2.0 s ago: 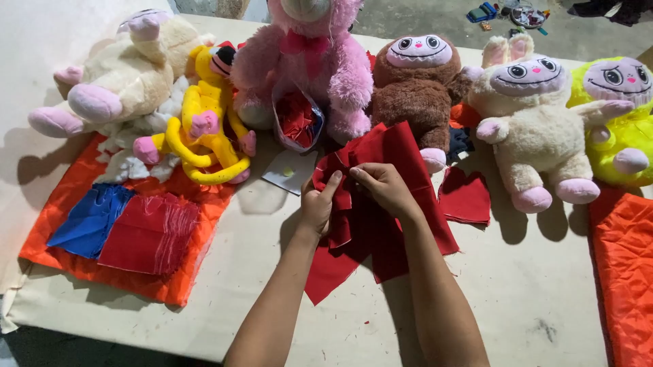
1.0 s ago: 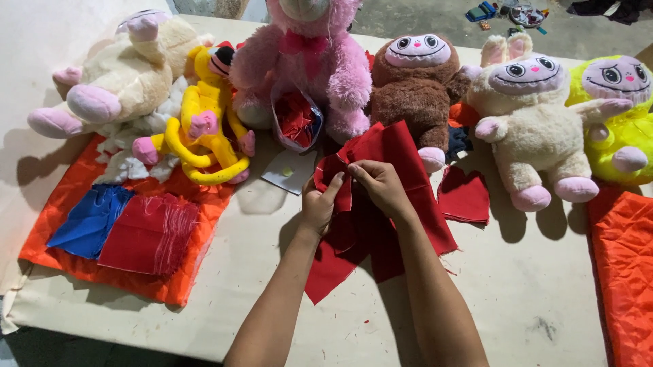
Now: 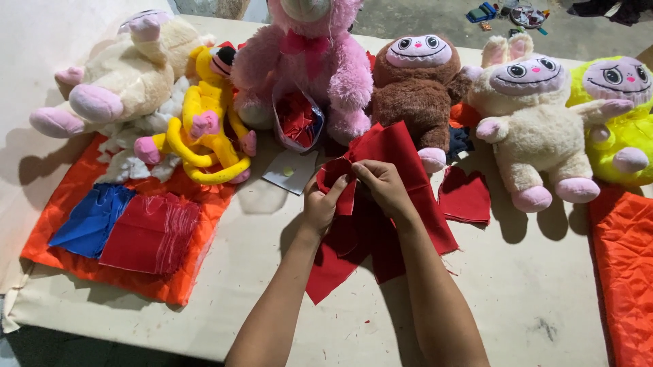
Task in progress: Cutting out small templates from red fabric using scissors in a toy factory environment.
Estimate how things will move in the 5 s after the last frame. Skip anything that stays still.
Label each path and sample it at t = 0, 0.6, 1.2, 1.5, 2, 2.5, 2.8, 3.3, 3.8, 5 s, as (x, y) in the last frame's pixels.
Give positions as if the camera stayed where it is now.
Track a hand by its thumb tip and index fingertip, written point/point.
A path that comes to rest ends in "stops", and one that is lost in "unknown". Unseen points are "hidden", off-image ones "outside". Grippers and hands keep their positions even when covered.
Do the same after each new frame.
small red fabric template: (334, 177) (337, 185) (338, 186) (338, 186) (339, 187) (335, 187) (287, 173) (369, 185) (398, 192) (365, 161)
black thread snip scissors: hidden hidden hidden hidden hidden (384, 156) (414, 147) (436, 156) (444, 166) (436, 157)
large red fabric sheet: (380, 211) (379, 212) (378, 212) (379, 212) (378, 213) (394, 212) stops
left hand: (348, 178)/(345, 170) (342, 169)/(344, 176) (343, 170)/(348, 166) (341, 172)/(344, 162) (342, 173)/(343, 161) (336, 170)/(340, 162) (267, 154)/(277, 149) (368, 170)/(361, 190) (410, 176)/(397, 197) (371, 147)/(376, 142)
right hand: (354, 165)/(346, 172) (355, 168)/(346, 174) (353, 166)/(345, 174) (353, 165)/(345, 173) (353, 165)/(345, 174) (380, 150)/(374, 153) (407, 149)/(402, 150) (424, 159)/(419, 151) (424, 177)/(426, 175) (428, 157)/(416, 164)

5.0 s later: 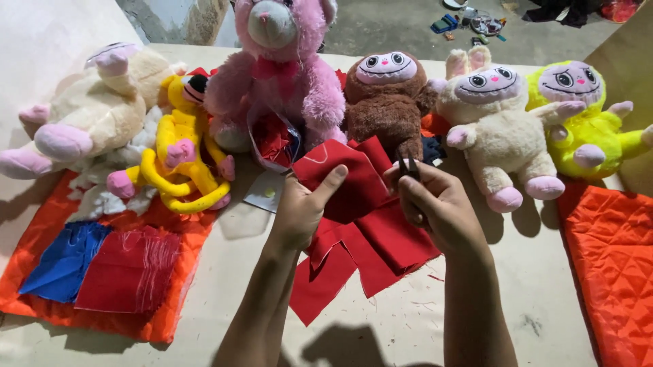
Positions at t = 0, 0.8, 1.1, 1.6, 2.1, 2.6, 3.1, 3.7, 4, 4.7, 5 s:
small red fabric template: (342, 180) (360, 175) (366, 184) (381, 229) (374, 233) (360, 218) (371, 182) (360, 165) (348, 165) (374, 176) (372, 176)
black thread snip scissors: (408, 171) (418, 174) (453, 167) (422, 188) (413, 189) (441, 163) (426, 175) (416, 163) (394, 180) (415, 179) (414, 176)
left hand: (346, 167)/(350, 161) (356, 185)/(354, 162) (349, 179)/(354, 165) (379, 214)/(396, 201) (370, 210)/(390, 203) (349, 204)/(371, 199) (348, 178)/(353, 140) (364, 177)/(356, 146) (358, 181)/(340, 151) (388, 200)/(371, 167) (386, 197)/(370, 165)
right hand: (401, 172)/(391, 180) (401, 187)/(403, 187) (434, 172)/(432, 172) (392, 197)/(393, 164) (391, 198)/(392, 179) (424, 167)/(418, 153) (408, 186)/(413, 177) (412, 162)/(395, 167) (410, 170)/(377, 176) (425, 168)/(399, 184) (427, 166)/(404, 184)

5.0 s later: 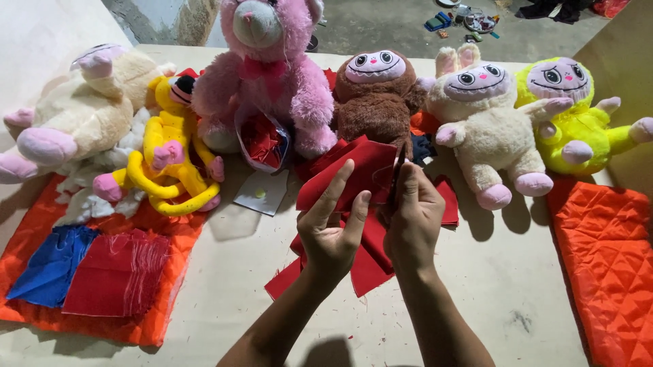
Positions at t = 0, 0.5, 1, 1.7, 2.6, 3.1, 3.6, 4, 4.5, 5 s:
small red fabric template: (353, 176) (347, 172) (330, 171) (331, 173) (326, 160) (341, 171) (345, 171) (335, 166) (341, 172) (345, 172)
black thread snip scissors: (397, 175) (392, 174) (369, 183) (374, 181) (398, 171) (391, 182) (403, 160) (438, 157) (396, 173) (400, 172)
left hand: (368, 197)/(350, 165) (359, 193)/(339, 159) (343, 188)/(320, 159) (347, 191)/(323, 162) (334, 179)/(317, 146) (348, 196)/(339, 147) (325, 181)/(344, 146) (322, 181)/(333, 142) (348, 186)/(351, 157) (355, 192)/(354, 155)
right hand: (409, 165)/(387, 183) (405, 163)/(384, 181) (378, 176)/(359, 201) (383, 175)/(365, 201) (413, 164)/(382, 163) (361, 181)/(391, 141) (382, 174)/(383, 150) (411, 162)/(412, 148) (360, 180)/(366, 176) (377, 180)/(383, 195)

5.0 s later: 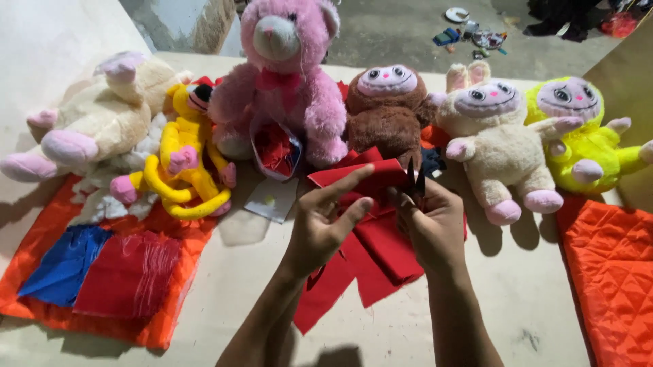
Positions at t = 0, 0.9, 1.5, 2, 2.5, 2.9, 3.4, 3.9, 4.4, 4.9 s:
small red fabric template: (361, 181) (339, 177) (341, 173) (342, 175) (347, 176) (346, 175) (344, 174) stops
black thread snip scissors: (415, 183) (366, 203) stops
left hand: (372, 203)/(372, 166) (357, 196)/(348, 156) (355, 196)/(346, 154) (357, 198)/(344, 153) (362, 201)/(347, 151) (360, 201)/(344, 148) (360, 203)/(345, 148) (359, 198)/(345, 148) (350, 191)/(342, 150) (350, 191)/(339, 150)
right hand: (392, 191)/(397, 206) (375, 199)/(361, 194) (377, 197)/(364, 190) (375, 198)/(364, 193) (376, 198)/(366, 194) (375, 199)/(364, 196) (375, 196)/(362, 194) stops

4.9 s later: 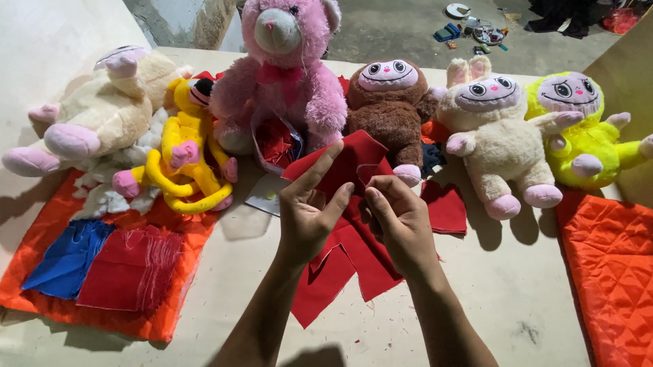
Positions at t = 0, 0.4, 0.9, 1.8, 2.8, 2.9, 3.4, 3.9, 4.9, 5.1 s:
small red fabric template: (342, 165) (344, 166) (348, 166) (353, 169) (341, 176) (341, 175) (332, 175) (347, 182) stops
black thread snip scissors: (365, 202) (368, 200) (369, 199) (376, 197) (403, 211) (404, 210) (400, 197) (385, 201) (380, 203) (376, 205)
left hand: (351, 185)/(339, 144) (354, 188)/(341, 144) (361, 190)/(344, 145) (370, 195)/(351, 154) (358, 190)/(353, 151) (356, 187)/(350, 152) (348, 179)/(340, 152) (360, 190)/(357, 156) (356, 189)/(355, 152) (361, 194)/(360, 155)
right hand: (373, 189)/(363, 190) (375, 187)/(366, 185) (375, 186)/(364, 181) (384, 187)/(370, 179) (384, 220)/(372, 167) (386, 218)/(373, 169) (393, 212)/(375, 181) (402, 199)/(377, 203) (389, 194)/(376, 222) (382, 202)/(366, 206)

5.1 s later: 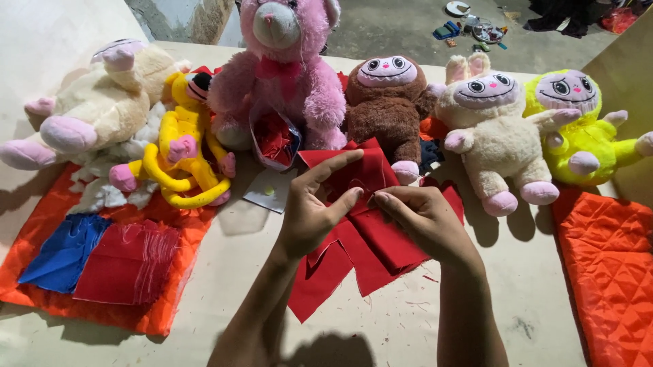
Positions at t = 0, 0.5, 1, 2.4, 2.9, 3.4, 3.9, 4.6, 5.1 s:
small red fabric template: (345, 175) (342, 175) (341, 175) (349, 180) (354, 184) (349, 184) (355, 184) (392, 193) (386, 210)
black thread snip scissors: (374, 200) (374, 199) (373, 199) (371, 207) (372, 216) (373, 222) (409, 202) (432, 186) (444, 179)
left hand: (360, 188)/(359, 149) (360, 187)/(354, 146) (359, 189)/(354, 145) (363, 207)/(364, 161) (363, 220)/(370, 172) (356, 225)/(366, 173) (368, 224)/(372, 169) (333, 166)/(330, 139) (371, 229)/(400, 204)
right hand: (381, 196)/(365, 201) (380, 194)/(367, 198) (379, 196)/(365, 199) (375, 202)/(373, 221) (372, 209)/(383, 234) (377, 217)/(371, 232) (409, 208)/(385, 186) (421, 191)/(408, 188) (430, 187)/(417, 171)

